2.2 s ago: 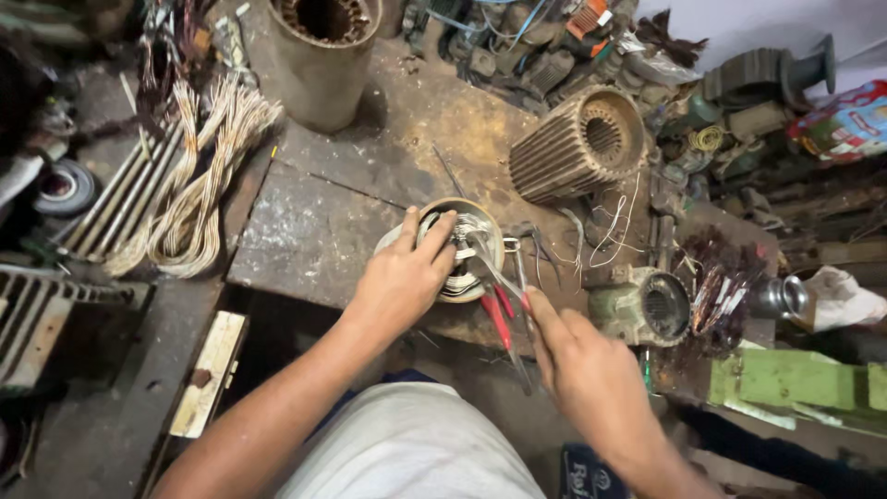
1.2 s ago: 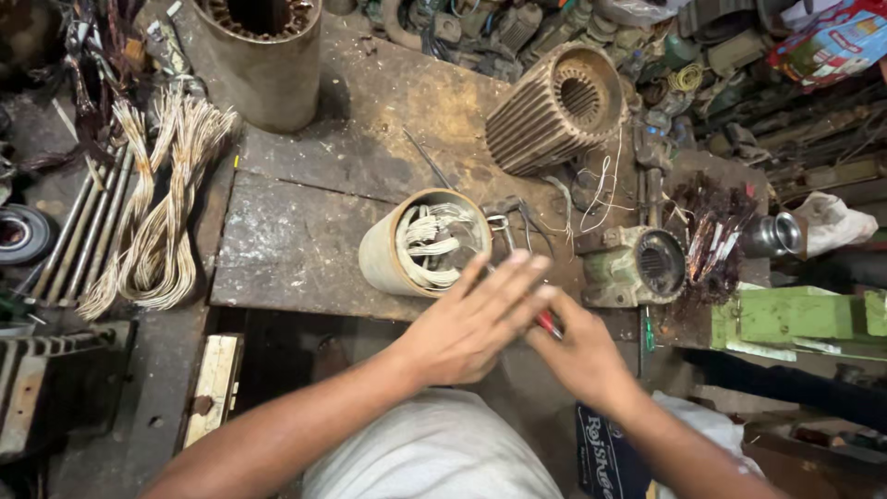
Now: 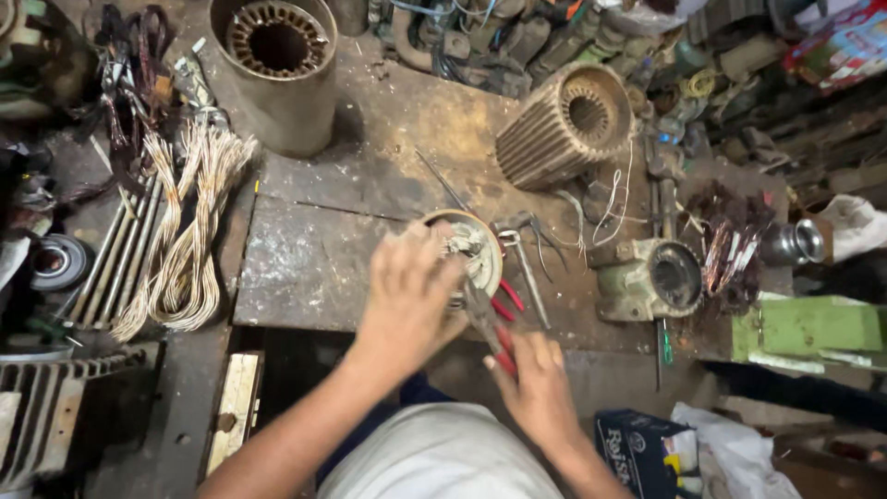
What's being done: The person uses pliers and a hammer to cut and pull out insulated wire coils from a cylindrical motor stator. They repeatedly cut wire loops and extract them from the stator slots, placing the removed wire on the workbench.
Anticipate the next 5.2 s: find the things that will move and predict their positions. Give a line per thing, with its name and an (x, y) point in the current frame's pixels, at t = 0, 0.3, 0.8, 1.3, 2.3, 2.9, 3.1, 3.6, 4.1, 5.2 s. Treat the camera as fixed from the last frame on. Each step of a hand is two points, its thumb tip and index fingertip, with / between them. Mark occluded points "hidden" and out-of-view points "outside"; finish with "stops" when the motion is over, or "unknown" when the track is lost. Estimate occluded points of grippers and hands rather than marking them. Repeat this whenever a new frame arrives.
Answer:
cream cylindrical stator with white wire coils: (446, 259) (445, 257) (446, 266) (450, 267) (437, 259) (445, 266) (451, 265) (444, 269) (440, 270) (435, 274)
large cutters with long red-sleeved handles: (488, 323) (492, 310) (495, 306) (518, 319) (434, 213) (618, 308) (589, 339) (519, 344) (505, 327) (493, 326)
left hand: (464, 321)/(462, 271) (456, 296)/(441, 266) (456, 294)/(442, 272) (455, 299)/(427, 210) (434, 241)/(415, 225) (452, 311)/(446, 230) (450, 315)/(447, 235) (456, 290)/(445, 237) (453, 287)/(440, 234) (439, 290)/(434, 239)
right hand: (492, 366)/(505, 338) (518, 348)/(525, 335) (527, 330)/(533, 322) (531, 378)/(535, 360) (459, 248)/(478, 242) (596, 337)/(592, 323) (577, 376)/(567, 366) (553, 385)/(555, 353) (572, 318)/(534, 290) (544, 277)/(552, 271)

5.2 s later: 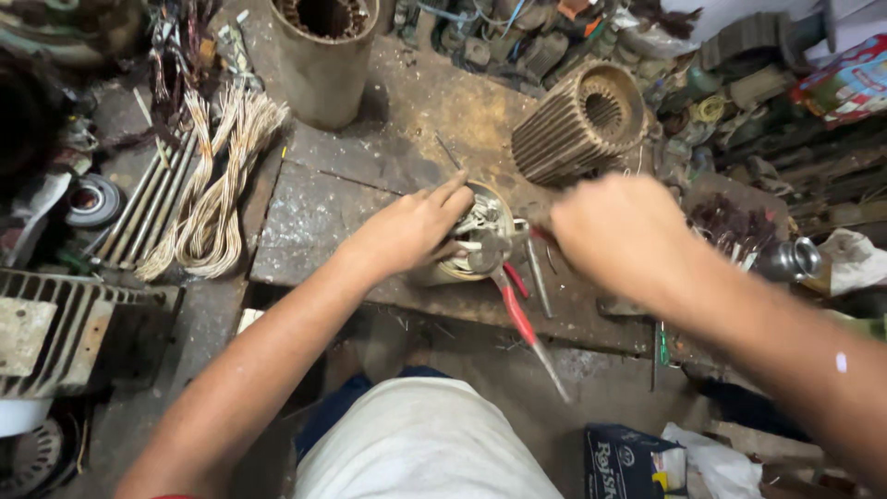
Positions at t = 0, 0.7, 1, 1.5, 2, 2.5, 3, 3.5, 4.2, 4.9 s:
cream cylindrical stator with white wire coils: (456, 237) (458, 238) (458, 238) (458, 238) (463, 229) (461, 241) (472, 251) (455, 247) (462, 246) (471, 238)
large cutters with long red-sleeved handles: (510, 281) (517, 293) (530, 308) (519, 300) (539, 288) (476, 185) (505, 188) (562, 299) (557, 312) (545, 282)
left hand: (460, 250)/(461, 199) (516, 321)/(543, 278) (539, 332)/(557, 310) (502, 306)/(530, 292) (470, 254)/(462, 217) (454, 224)/(448, 149) (481, 269)/(472, 234) (473, 278)/(452, 255) (470, 260)/(463, 235) (473, 261)/(469, 241)
right hand: (564, 237)/(571, 235) (533, 311)/(535, 279) (525, 355)/(512, 376) (494, 343)/(493, 363) (526, 325)/(522, 303) (469, 239)/(506, 194) (504, 233)/(515, 200) (567, 326)/(575, 301) (583, 346)/(581, 334) (580, 255)/(550, 241)

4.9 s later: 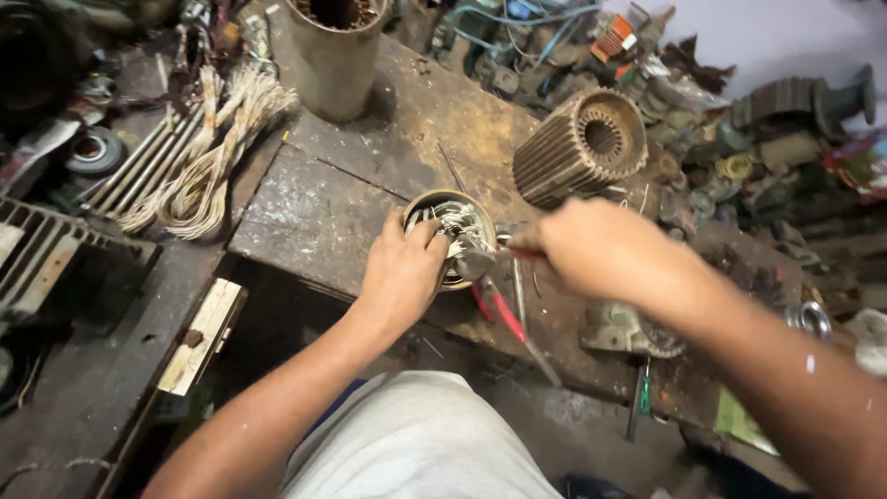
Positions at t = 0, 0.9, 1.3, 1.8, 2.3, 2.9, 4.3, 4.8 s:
cream cylindrical stator with white wire coils: (446, 241) (437, 243) (437, 243) (437, 243) (449, 246) (455, 247) (454, 253) (451, 260)
large cutters with long red-sleeved handles: (502, 287) (520, 308) (526, 309) (507, 322) (492, 305) (529, 320) hidden (522, 253)
left hand: (442, 261)/(440, 241) (537, 310)/(556, 275) (542, 315)/(548, 307) (511, 323)/(530, 322) (452, 273)/(449, 182) (443, 269)/(446, 199) (456, 276)/(433, 202) (461, 294)/(475, 201)
right hand: (538, 264)/(513, 248) (544, 316)/(563, 302) (524, 362)/(530, 378) (487, 374)/(492, 363) (510, 337)/(518, 328) (563, 369)/(568, 347) (481, 263)/(493, 204) (520, 281)/(536, 269)

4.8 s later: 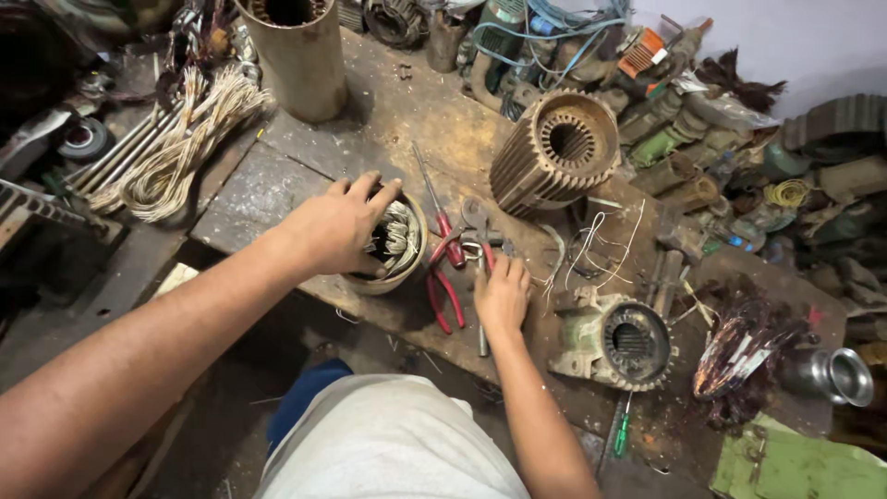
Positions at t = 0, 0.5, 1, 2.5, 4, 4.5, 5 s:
cream cylindrical stator with white wire coils: (380, 243) (379, 239) (379, 233) (345, 198) (303, 187) stops
large cutters with long red-sleeved handles: (482, 247) (487, 232) (517, 335) (458, 330) (465, 301) (452, 334) (441, 374)
left hand: (376, 275)/(395, 179) (373, 264)/(390, 175) (369, 254)/(390, 170) (334, 264)/(338, 241) (425, 292)/(424, 222) (422, 306)/(432, 280) (419, 353)/(441, 328)
right hand: (479, 276)/(496, 265) (492, 250)/(487, 263) (530, 383)/(531, 366) (444, 355)/(463, 324) (427, 263)/(447, 273) (405, 331)/(392, 372) (394, 365)/(377, 414)

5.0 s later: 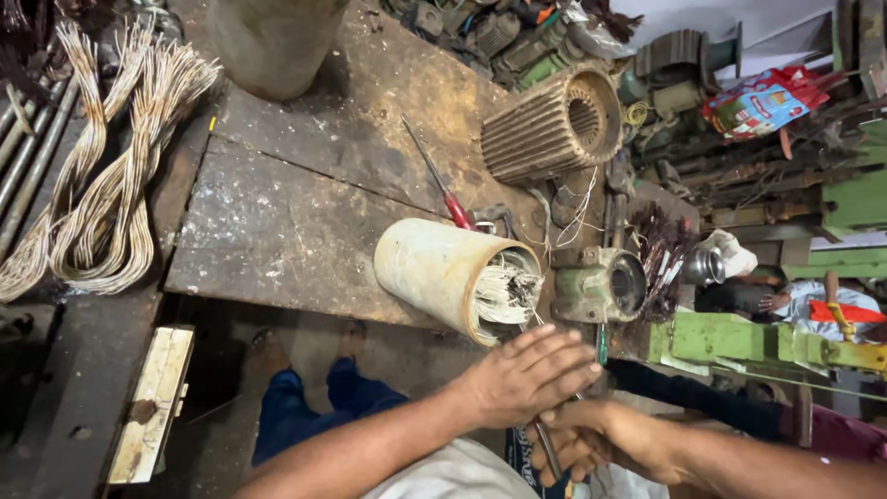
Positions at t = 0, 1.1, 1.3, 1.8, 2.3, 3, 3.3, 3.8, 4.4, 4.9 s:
cream cylindrical stator with white wire coils: (459, 281) (469, 273) (474, 280) (475, 273) (474, 268) (474, 215) (398, 193) (403, 258) (387, 155) (381, 178)
large cutters with long red-sleeved handles: (536, 388) (511, 311) (484, 293) (457, 313) (524, 305) (496, 281) stops
left hand: (559, 395)/(581, 371) (443, 321)/(437, 275) (453, 332)/(452, 287) (448, 320)/(439, 280) (470, 332)/(485, 310) (477, 191)/(454, 180) (404, 159)/(354, 164) (344, 183)/(317, 223) (383, 111)/(365, 89) (381, 134)/(367, 96)
right hand: (546, 415)/(533, 457) (533, 352)/(557, 316) (516, 336)/(550, 316) (498, 351)/(476, 370) (545, 341)/(546, 329) (497, 278)/(463, 271) (471, 207)/(427, 194) (496, 249)/(461, 241) (427, 144)/(410, 131) (523, 224)/(529, 202)

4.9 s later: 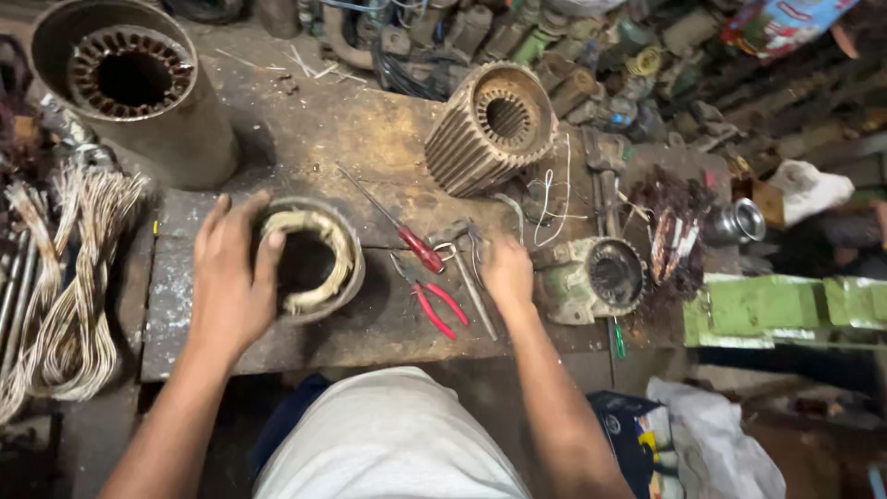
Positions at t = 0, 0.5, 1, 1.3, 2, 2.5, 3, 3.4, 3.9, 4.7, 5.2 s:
cream cylindrical stator with white wire coils: (302, 259) (395, 319) (388, 321) (388, 321) (388, 321) (388, 321) (364, 310) (360, 310) (351, 302) (346, 303) (355, 305)
dark bare-metal pliers: (477, 245) (508, 238) (541, 230) (543, 279) (534, 306) (535, 326) (470, 324) (469, 316) (462, 310) (490, 297) (475, 336)
left hand: (274, 232)/(261, 199) (371, 287)/(361, 250) (338, 297)/(317, 257) (260, 274)/(270, 243) (288, 273)/(289, 243) (210, 264)/(312, 189) (390, 234)/(371, 211) (394, 233)/(372, 206) (391, 230)/(370, 215) (385, 231)/(369, 208) (389, 233)/(375, 212)
right hand: (487, 246)/(489, 223) (498, 256)/(498, 254) (570, 275)/(555, 265) (574, 338)/(560, 334) (559, 353)/(537, 333) (540, 371)/(530, 372) (468, 382)/(462, 353) (481, 375)/(464, 332) (461, 350)/(441, 307) (450, 316)/(464, 331) (470, 385)/(458, 363)

